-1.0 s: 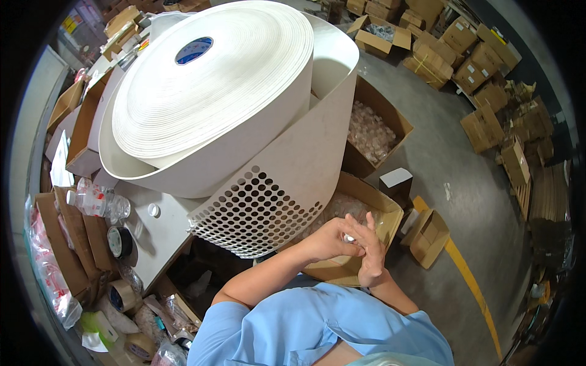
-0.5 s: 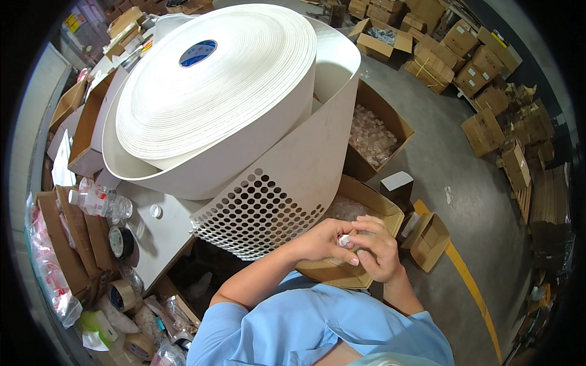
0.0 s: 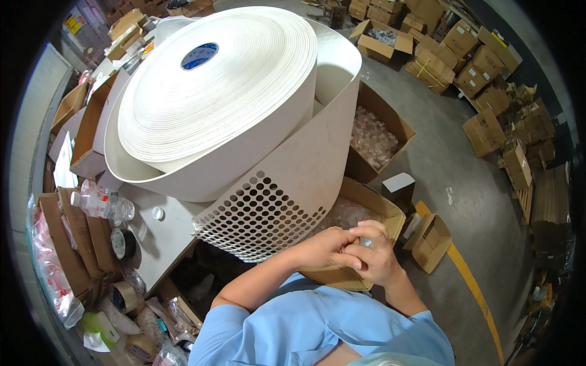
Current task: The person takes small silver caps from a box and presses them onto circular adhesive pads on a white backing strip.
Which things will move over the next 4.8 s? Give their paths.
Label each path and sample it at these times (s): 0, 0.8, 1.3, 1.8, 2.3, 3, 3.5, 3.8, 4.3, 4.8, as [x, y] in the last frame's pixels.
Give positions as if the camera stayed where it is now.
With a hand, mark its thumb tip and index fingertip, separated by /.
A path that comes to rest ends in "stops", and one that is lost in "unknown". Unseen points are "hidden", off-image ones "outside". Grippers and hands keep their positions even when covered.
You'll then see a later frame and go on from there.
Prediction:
white perforated backing strip: [283, 192] [283, 192] [283, 190] [292, 195] [295, 198] [293, 198] [291, 197] stops
small clear bag with white pads: [363, 242] [355, 199] hidden hidden hidden hidden hidden hidden hidden hidden
left hand: [360, 268]/[355, 253] [331, 230]/[328, 218] [302, 235]/[301, 228] [314, 247]/[316, 240] [314, 250]/[316, 246] [317, 250]/[317, 247] [312, 248]/[311, 245] [313, 249]/[312, 247] [317, 254]/[316, 248] [323, 257]/[327, 250]
right hand: [347, 256]/[350, 249] [367, 196]/[369, 193] [315, 207]/[316, 194] [316, 212]/[324, 193] [321, 208]/[319, 198] [317, 212]/[312, 197] [306, 213]/[309, 196] [307, 214]/[305, 201] [324, 207]/[307, 205] [357, 222]/[355, 219]

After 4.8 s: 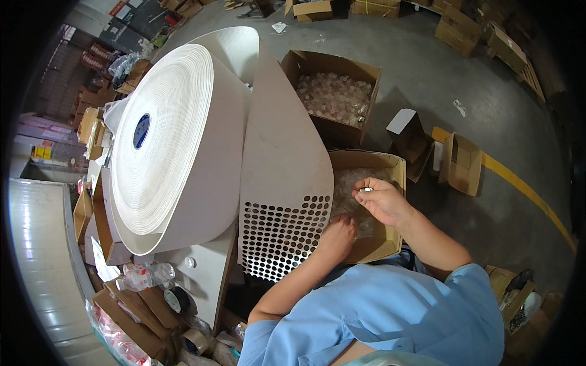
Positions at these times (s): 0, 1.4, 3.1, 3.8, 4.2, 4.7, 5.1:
bunch of small white round pads: [366, 189] [374, 208] [354, 192] [343, 211] hidden hidden hidden
left hand: [348, 234]/[349, 226] [356, 223]/[342, 203] [355, 218]/[346, 213] [365, 212]/[363, 199] [364, 241]/[352, 231] [345, 217]/[343, 209] [339, 214]/[337, 212]
right hand: [361, 188]/[357, 186] [357, 214]/[361, 215] [365, 174]/[344, 183] [381, 193]/[348, 205] [358, 229]/[347, 220] [354, 215]/[356, 207] [351, 212]/[348, 203]

